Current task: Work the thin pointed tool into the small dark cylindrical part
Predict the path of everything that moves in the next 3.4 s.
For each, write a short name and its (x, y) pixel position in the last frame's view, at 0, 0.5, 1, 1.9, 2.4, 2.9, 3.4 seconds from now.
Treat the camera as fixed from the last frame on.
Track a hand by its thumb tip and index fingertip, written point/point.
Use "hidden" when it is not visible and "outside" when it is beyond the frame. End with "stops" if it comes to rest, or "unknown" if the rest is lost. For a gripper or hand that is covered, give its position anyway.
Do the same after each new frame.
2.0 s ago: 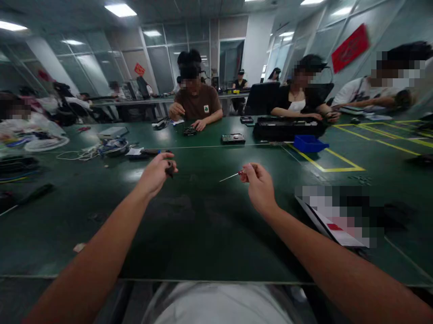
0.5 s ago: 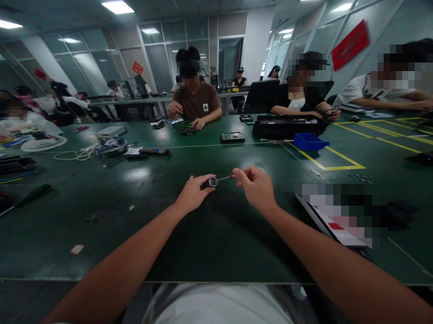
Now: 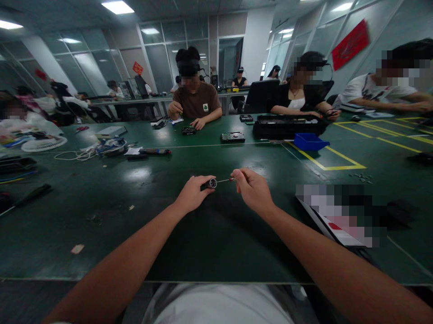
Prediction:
dark cylinder with silver rim: (210, 184) (210, 185) (211, 184) (211, 185) (210, 183) (200, 176) hidden
left hand: (213, 189)/(216, 178) (213, 190)/(217, 178) (213, 189)/(217, 177) (213, 190)/(217, 178) (213, 190)/(216, 177) (207, 173)/(208, 174) (220, 190)/(217, 186)
right hand: (234, 171)/(231, 179) (237, 170)/(232, 171) (245, 163)/(242, 170) stops

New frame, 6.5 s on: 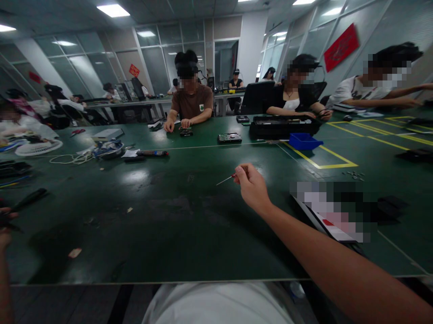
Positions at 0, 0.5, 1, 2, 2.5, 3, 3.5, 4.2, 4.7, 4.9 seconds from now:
right hand: (238, 167)/(235, 172) (236, 167)/(234, 173) (229, 170)/(229, 176) (233, 169)/(230, 171) (234, 169)/(231, 170) (230, 172)/(230, 176) (230, 172)/(228, 177) (232, 172)/(231, 171) (237, 167)/(235, 171) (234, 168)/(232, 172)

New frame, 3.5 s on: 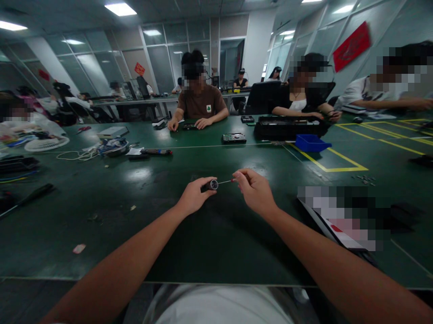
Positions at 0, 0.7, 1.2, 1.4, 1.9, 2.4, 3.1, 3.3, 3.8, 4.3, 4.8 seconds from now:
right hand: (236, 173)/(232, 178) (237, 172)/(236, 172) (242, 167)/(240, 172) (240, 169)/(237, 173) (236, 173)/(233, 179) (239, 171)/(232, 178) (239, 171)/(235, 175) (240, 170)/(238, 172) (244, 165)/(241, 171) (240, 168)/(238, 173) (236, 175)/(233, 178)

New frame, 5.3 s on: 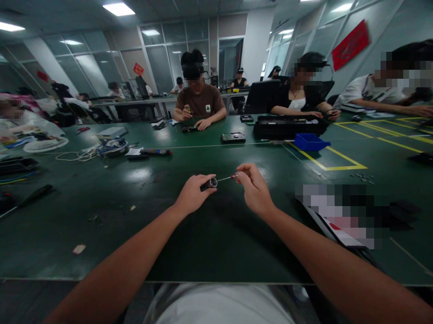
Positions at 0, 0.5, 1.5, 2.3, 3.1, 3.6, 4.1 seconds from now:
left hand: (215, 189)/(216, 176) (214, 189)/(217, 176) (214, 190)/(216, 177) (212, 187)/(218, 175) (214, 190)/(217, 178) (210, 183)/(211, 174) (220, 191)/(217, 188)
right hand: (239, 172)/(237, 170) (240, 168)/(237, 170) (236, 172)/(234, 175) (245, 166)/(242, 173) stops

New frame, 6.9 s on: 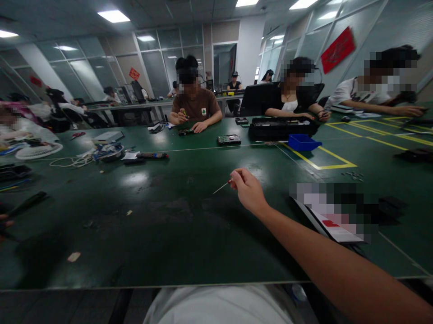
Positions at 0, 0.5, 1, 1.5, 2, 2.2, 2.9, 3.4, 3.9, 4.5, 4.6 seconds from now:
dark cylinder with silver rim: hidden hidden hidden (158, 174) (203, 186) stops

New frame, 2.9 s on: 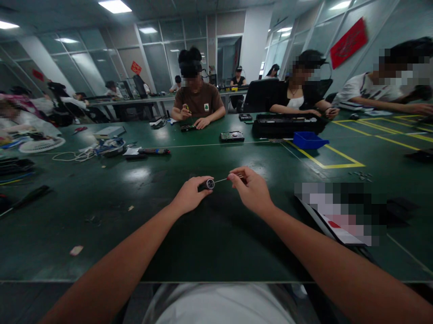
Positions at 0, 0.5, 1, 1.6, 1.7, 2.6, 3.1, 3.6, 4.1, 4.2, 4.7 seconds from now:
right hand: (229, 175)/(230, 177) (230, 175)/(227, 179) (233, 174)/(230, 171) (239, 165)/(237, 171) (238, 166)/(235, 172) (228, 173)/(233, 182) (231, 173)/(228, 178) (237, 166)/(236, 172) (238, 166)/(236, 171) (238, 167)/(235, 171) (233, 171)/(232, 175)

